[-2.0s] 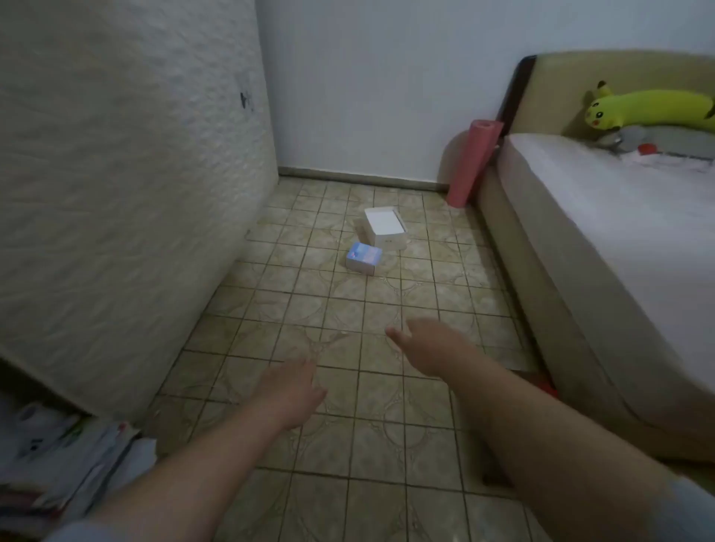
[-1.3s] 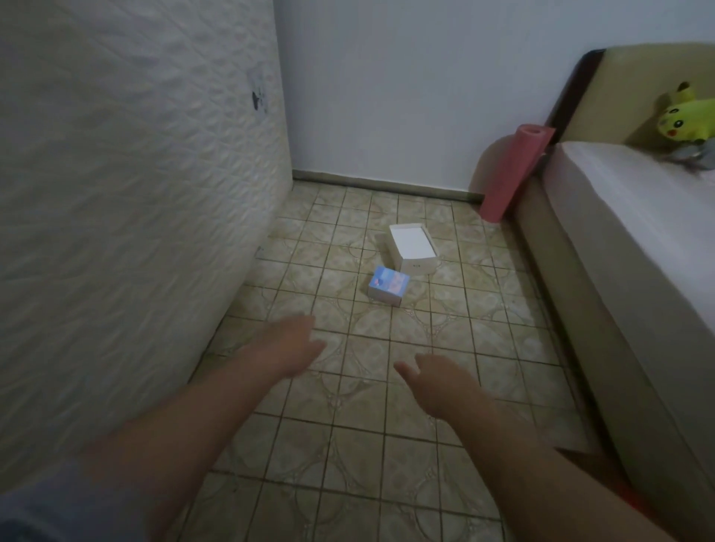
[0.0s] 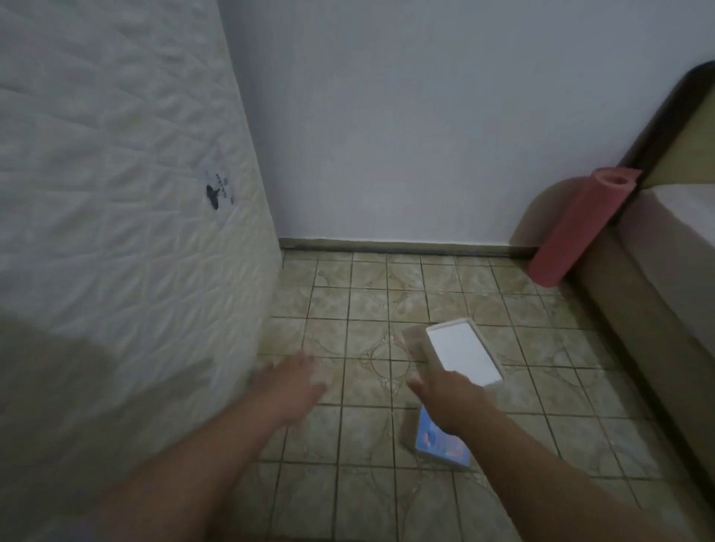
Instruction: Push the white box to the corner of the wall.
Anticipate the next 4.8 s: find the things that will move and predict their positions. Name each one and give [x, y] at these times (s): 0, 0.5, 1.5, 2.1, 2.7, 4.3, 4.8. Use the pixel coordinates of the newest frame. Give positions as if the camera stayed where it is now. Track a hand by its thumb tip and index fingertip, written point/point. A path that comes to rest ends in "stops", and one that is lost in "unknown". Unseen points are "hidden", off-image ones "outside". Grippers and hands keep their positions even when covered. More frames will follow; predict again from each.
white cardboard box: [464, 353] [464, 353] [464, 353] [464, 353] [460, 356] [434, 307] [358, 255]
left hand: [326, 377]/[313, 349] [397, 210]/[388, 201] [462, 211]/[471, 207] [463, 285]/[476, 271] [450, 330]/[458, 310] [411, 283]/[418, 277] [328, 249]/[330, 238]
right hand: [416, 386]/[418, 378] [434, 300]/[440, 301] [493, 232]/[510, 250] [482, 338]/[504, 348] [475, 386]/[499, 396] [460, 327]/[465, 326] [388, 258]/[391, 248]

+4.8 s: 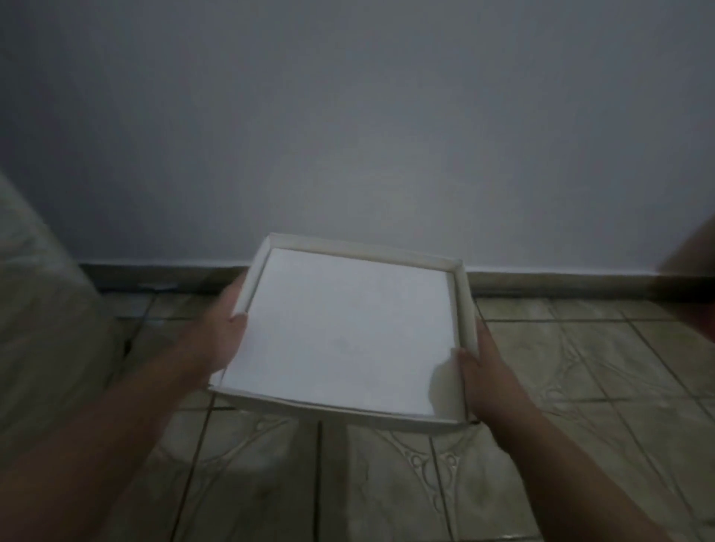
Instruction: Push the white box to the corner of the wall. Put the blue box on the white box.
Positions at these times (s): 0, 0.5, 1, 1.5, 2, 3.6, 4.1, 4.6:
white cardboard box: [347, 332] [230, 334] [226, 329] [237, 330] [247, 350] stops
blue printed box: hidden hidden hidden hidden hidden outside outside [493, 321]
left hand: [240, 310]/[248, 270] [141, 329]/[145, 298] [150, 325]/[151, 296] [162, 328]/[157, 303] [334, 308]/[347, 259] unknown
right hand: [460, 345]/[464, 305] [326, 331]/[332, 296] [317, 328]/[325, 298] [311, 329]/[331, 307] [648, 441]/outside unknown

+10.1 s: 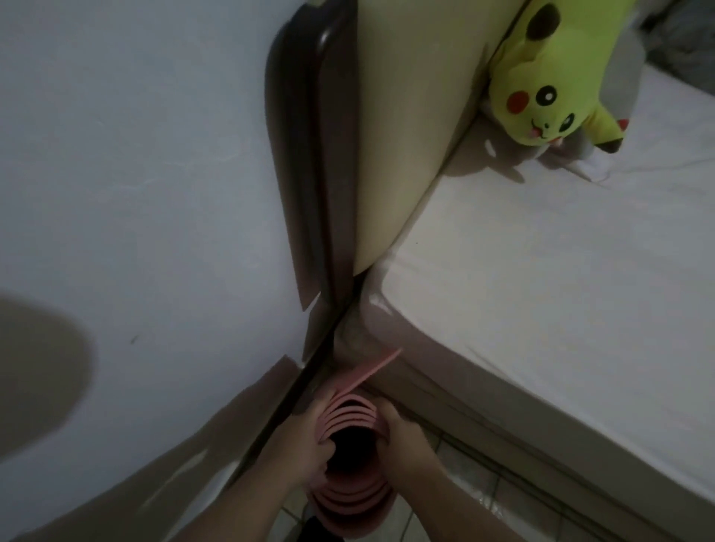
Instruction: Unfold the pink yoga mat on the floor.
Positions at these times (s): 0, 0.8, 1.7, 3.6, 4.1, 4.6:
pink yoga mat: [352, 458] outside outside hidden hidden hidden
left hand: [331, 447]/[334, 381] outside unknown
right hand: [383, 442]/[369, 401] outside unknown

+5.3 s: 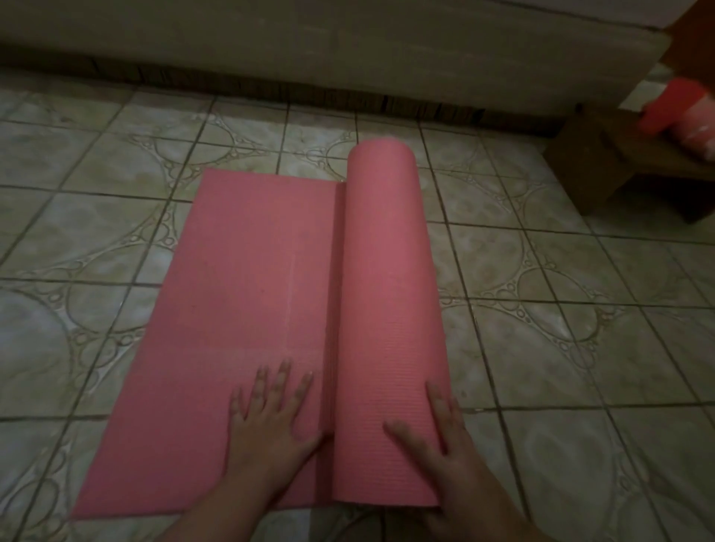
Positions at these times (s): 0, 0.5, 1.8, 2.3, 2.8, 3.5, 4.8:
pink yoga mat: [318, 330] [298, 344] [273, 342] [301, 349] [293, 344] [261, 361] [246, 364]
left hand: [329, 429]/[305, 366] [315, 441]/[282, 380] [271, 459]/[237, 389] [341, 427]/[306, 364] [329, 438]/[290, 371] [295, 444]/[240, 377] [330, 447]/[290, 380]
right hand: [392, 499]/[393, 421] outside/[380, 449] [347, 488]/[385, 363] [434, 396]/[479, 338] [433, 424]/[480, 336] [436, 461]/[470, 361] [444, 424]/[468, 353]

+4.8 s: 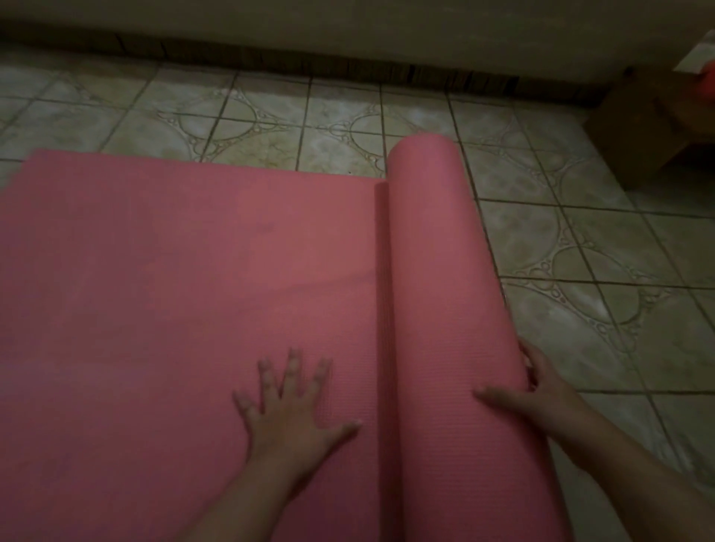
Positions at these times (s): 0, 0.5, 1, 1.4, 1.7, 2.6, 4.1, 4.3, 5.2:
pink yoga mat: [274, 335] [283, 332] [271, 333] [308, 339] [309, 338] [316, 334] [333, 334] [316, 333] [336, 333]
left hand: [357, 419]/[316, 353] [356, 421]/[319, 354] [291, 420]/[255, 352] [331, 425]/[270, 350] [332, 428]/[283, 349] [298, 431]/[242, 346] [330, 434]/[273, 350] [311, 433]/[257, 350] [290, 430]/[233, 346]
right hand: [476, 400]/[501, 331] [472, 385]/[524, 317] [436, 382]/[483, 315] [558, 361]/[565, 344] [536, 383]/[557, 341] [530, 385]/[600, 320] [582, 389]/[612, 348] [544, 387]/[546, 352] [545, 376]/[623, 339]

